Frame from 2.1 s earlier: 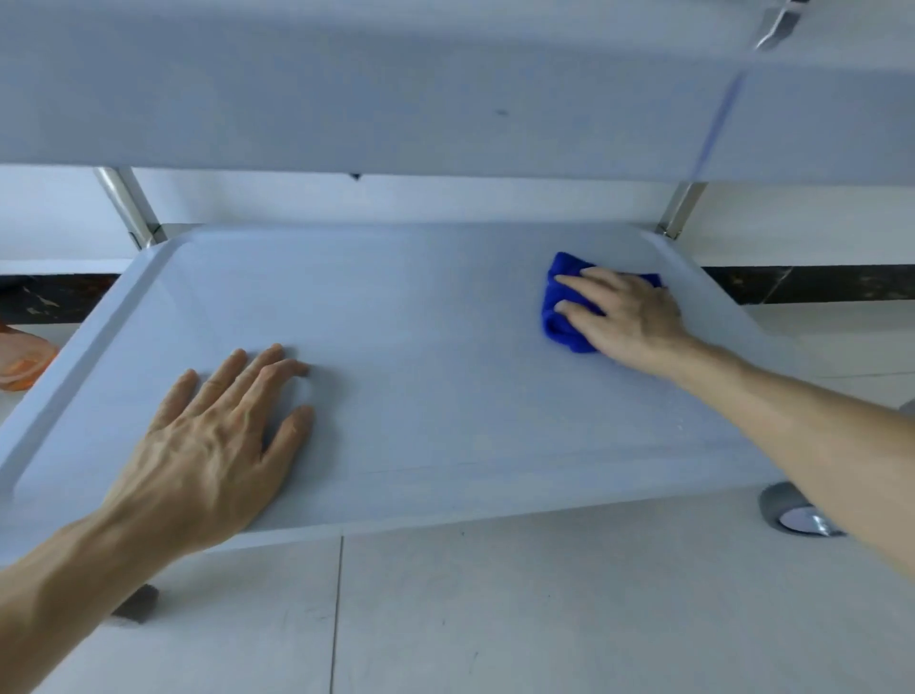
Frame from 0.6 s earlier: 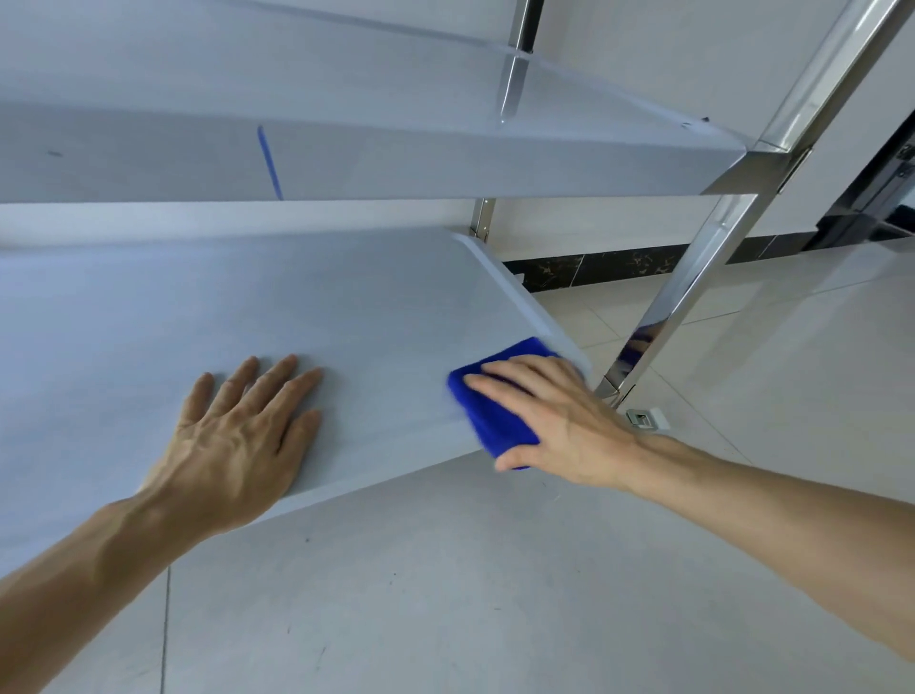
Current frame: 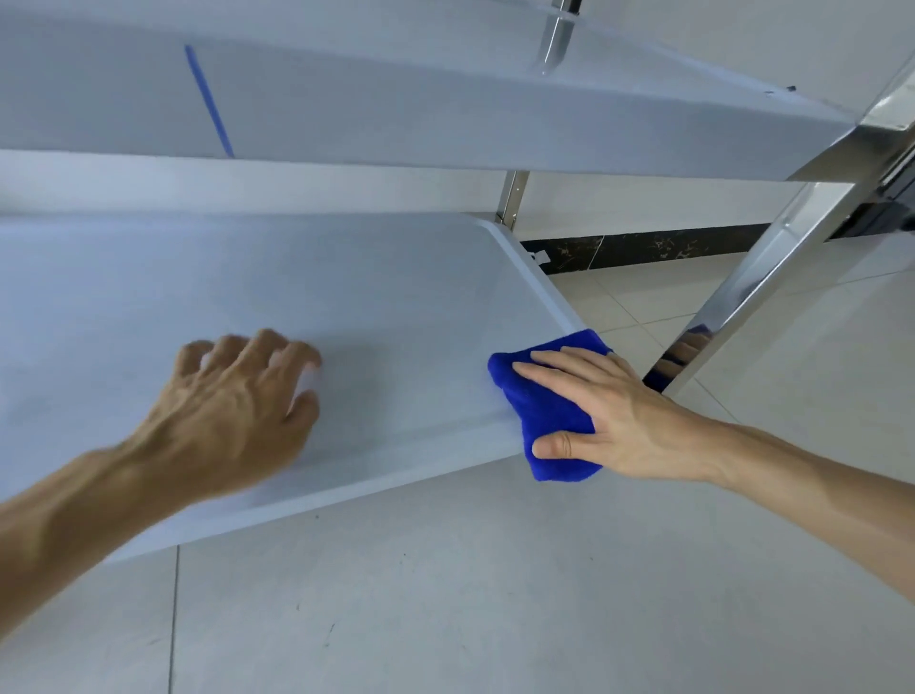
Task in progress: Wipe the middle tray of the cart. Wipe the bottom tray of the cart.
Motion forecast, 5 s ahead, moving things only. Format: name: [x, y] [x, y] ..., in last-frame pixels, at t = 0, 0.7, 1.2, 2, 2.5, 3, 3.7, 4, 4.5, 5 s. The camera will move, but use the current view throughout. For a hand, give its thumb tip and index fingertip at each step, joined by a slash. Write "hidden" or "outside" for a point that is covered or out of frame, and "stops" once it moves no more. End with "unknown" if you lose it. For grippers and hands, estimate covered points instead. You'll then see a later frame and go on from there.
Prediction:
blue cleaning cloth: [550, 401] [420, 319] [481, 259] [449, 233] [437, 338] [482, 409] outside outside outside outside
left hand: [315, 390]/[315, 368] [371, 367]/[355, 331] [367, 367]/[352, 327] [370, 371]/[357, 330] [365, 367]/[356, 348] [427, 377]/[437, 362] outside [800, 156]/[843, 84] [694, 208]/[751, 118] [689, 198]/[741, 100]
right hand: [539, 441]/[518, 361] [390, 325]/[389, 290] [469, 247]/[484, 250] [412, 227]/[432, 238] [410, 353]/[413, 310] [483, 478]/[451, 371] unknown

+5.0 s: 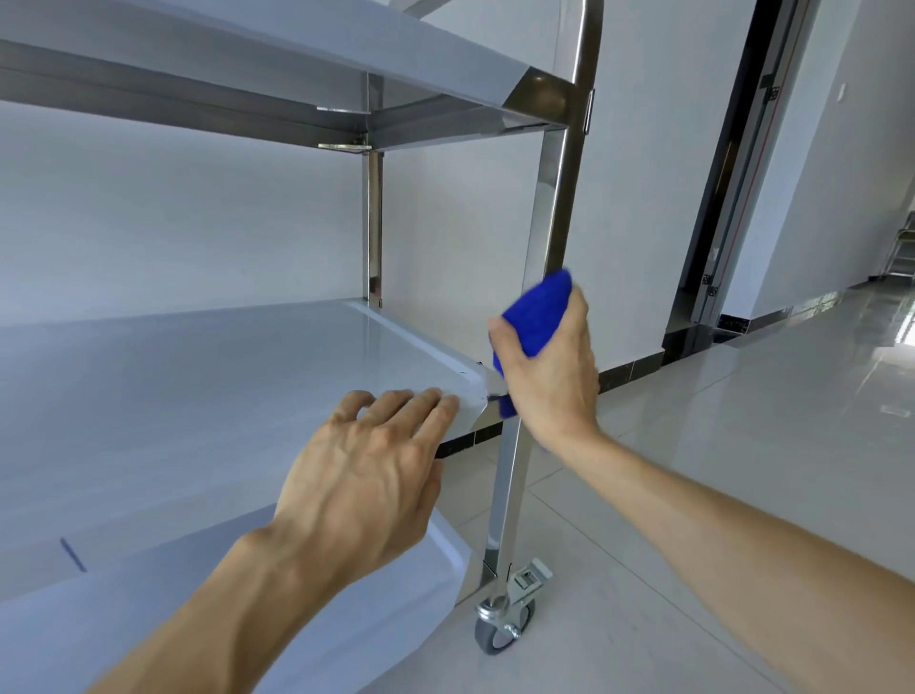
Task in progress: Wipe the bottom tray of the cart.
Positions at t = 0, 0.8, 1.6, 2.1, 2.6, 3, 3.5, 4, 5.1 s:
blue cleaning cloth: [532, 326] [513, 448] [507, 446] [513, 567] [566, 303] [538, 230] [561, 256] [644, 318] hidden
left hand: [415, 477]/[429, 414] [417, 473]/[428, 416] [425, 453]/[435, 398] [420, 446]/[433, 389] [407, 454]/[421, 401] [423, 457]/[430, 399] [525, 192]/[550, 172] outside unknown
right hand: [494, 315]/[564, 277] [472, 444]/[518, 415] [469, 434]/[512, 423] [476, 543]/[494, 522] [572, 242]/[551, 252] [493, 213]/[555, 193] [509, 242]/[577, 212] [563, 348]/[638, 226] unknown

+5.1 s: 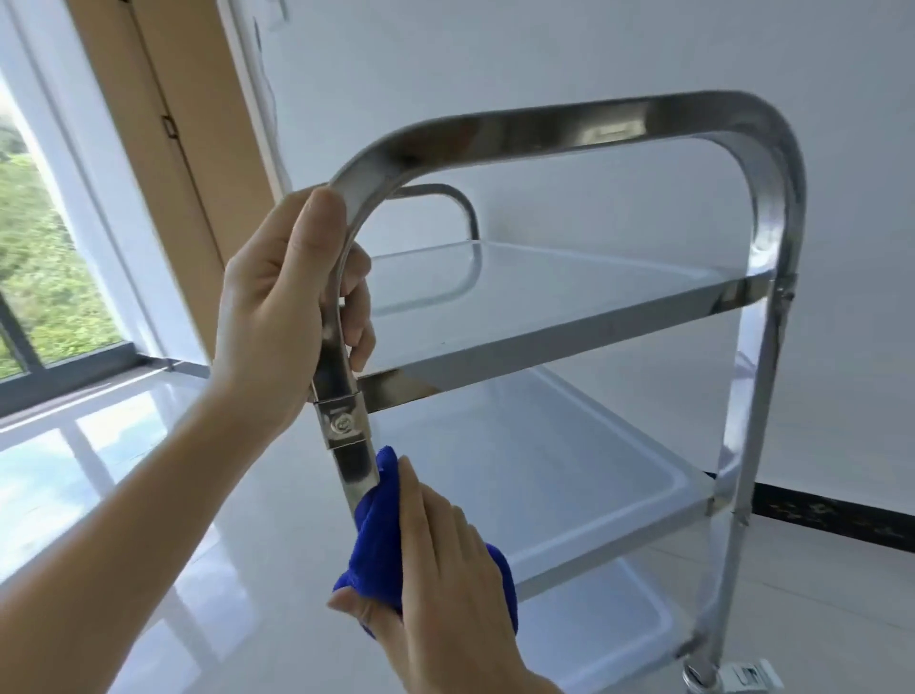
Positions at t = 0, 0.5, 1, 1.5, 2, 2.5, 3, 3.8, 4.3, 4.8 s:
blue cleaning cloth: [393, 551] [399, 339] [341, 360] [481, 337] [466, 341] [501, 365] [365, 576] [431, 563] [526, 530] [523, 584]
left hand: [332, 197]/[364, 239] [197, 118]/[267, 171] [153, 120]/[231, 215] [141, 121]/[221, 208] [124, 147]/[191, 219] [157, 406]/[202, 392] [195, 469]/[176, 410] [219, 474]/[199, 412] unknown
right hand: [294, 635]/[400, 472] [331, 368]/[370, 248] [301, 404]/[265, 338] [409, 364]/[401, 317] [421, 367]/[400, 310] [479, 386]/[437, 345] [316, 665]/[297, 571] [394, 583]/[372, 558] [542, 574]/[508, 511] [530, 620]/[488, 575]

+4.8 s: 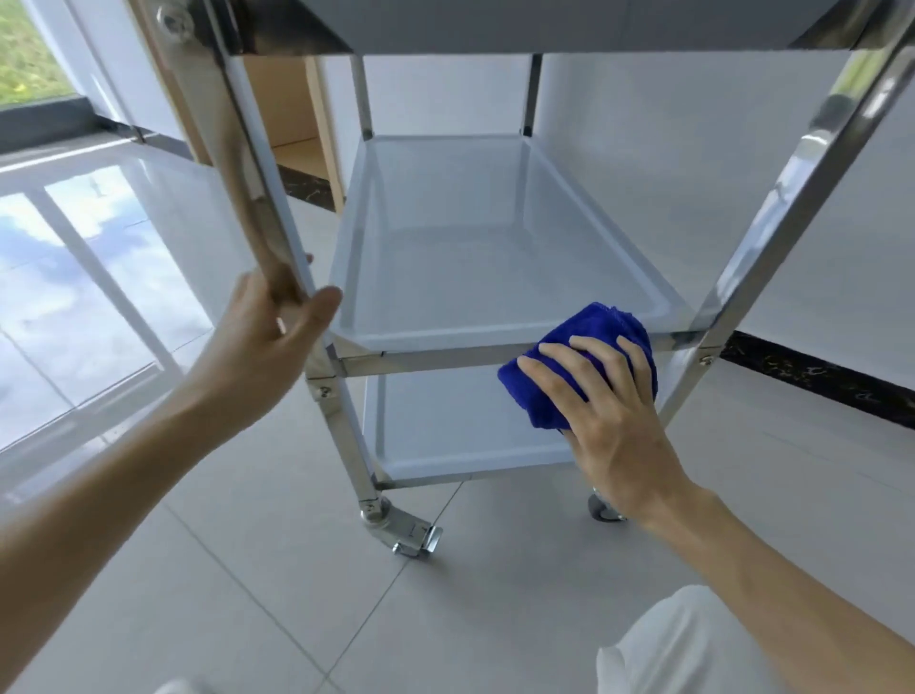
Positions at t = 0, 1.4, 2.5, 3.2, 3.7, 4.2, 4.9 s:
blue cleaning cloth: [579, 365] [518, 447] [595, 435] outside [780, 244] [855, 130] [675, 387]
left hand: [334, 285]/[323, 300] [367, 419]/[351, 402] [480, 358]/[458, 390] [587, 311]/[601, 277] [585, 341]/[578, 333] [556, 369]/[585, 324] [549, 361]/[576, 319]
right hand: [577, 398]/[544, 352] [507, 479]/[488, 431] [590, 434]/[587, 391] outside [729, 236]/[823, 179] [814, 102]/outside [641, 378]/[704, 350]

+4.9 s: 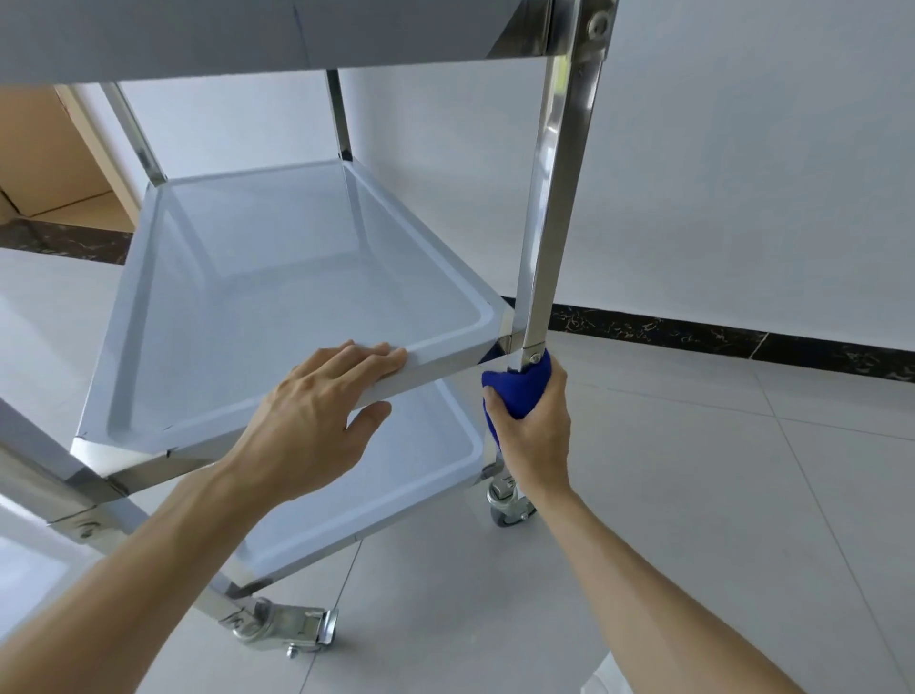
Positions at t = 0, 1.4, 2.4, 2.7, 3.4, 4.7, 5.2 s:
blue cleaning cloth: [516, 392] [530, 450] [359, 513] [326, 396] [243, 371] [294, 436] [397, 427]
three-tier steel cart: [286, 293] [286, 293] [45, 320] outside outside [166, 301] [344, 279]
left hand: [380, 406]/[398, 354] [381, 408]/[401, 354] [99, 222]/[220, 250] outside/[44, 303] unknown
right hand: [486, 392]/[531, 350] [506, 442]/[518, 393] [330, 521]/[316, 458] [294, 359]/[306, 353] [193, 312]/[214, 326] [289, 363]/[305, 381] [404, 355]/[416, 380]

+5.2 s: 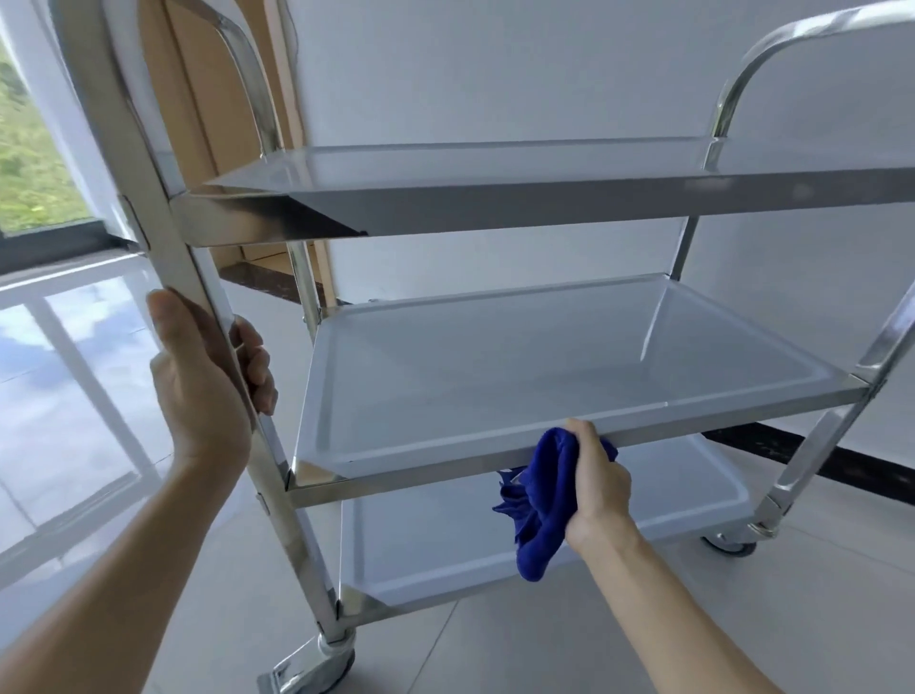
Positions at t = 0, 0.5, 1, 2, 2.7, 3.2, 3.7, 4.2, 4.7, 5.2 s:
blue cleaning cloth: [543, 495] [665, 516] [738, 516] outside [618, 189] [758, 189] [631, 189] outside [859, 220] outside
three-tier steel cart: [543, 365] [705, 372] [810, 356] [830, 279] stops
left hand: [148, 295]/[256, 348] [350, 265]/[417, 329] [459, 248]/[504, 313] [440, 185]/[471, 218] [493, 46]/outside [483, 65]/outside [461, 74]/outside [437, 32]/outside [634, 129]/[629, 164] [665, 129]/[666, 158]
right hand: [557, 431]/[567, 456] [684, 444]/[691, 475] [753, 435]/[737, 466] outside [547, 213]/[566, 146] [697, 218]/[702, 158] [609, 219]/[591, 155] [868, 247]/[874, 171] [806, 254]/[802, 174] outside

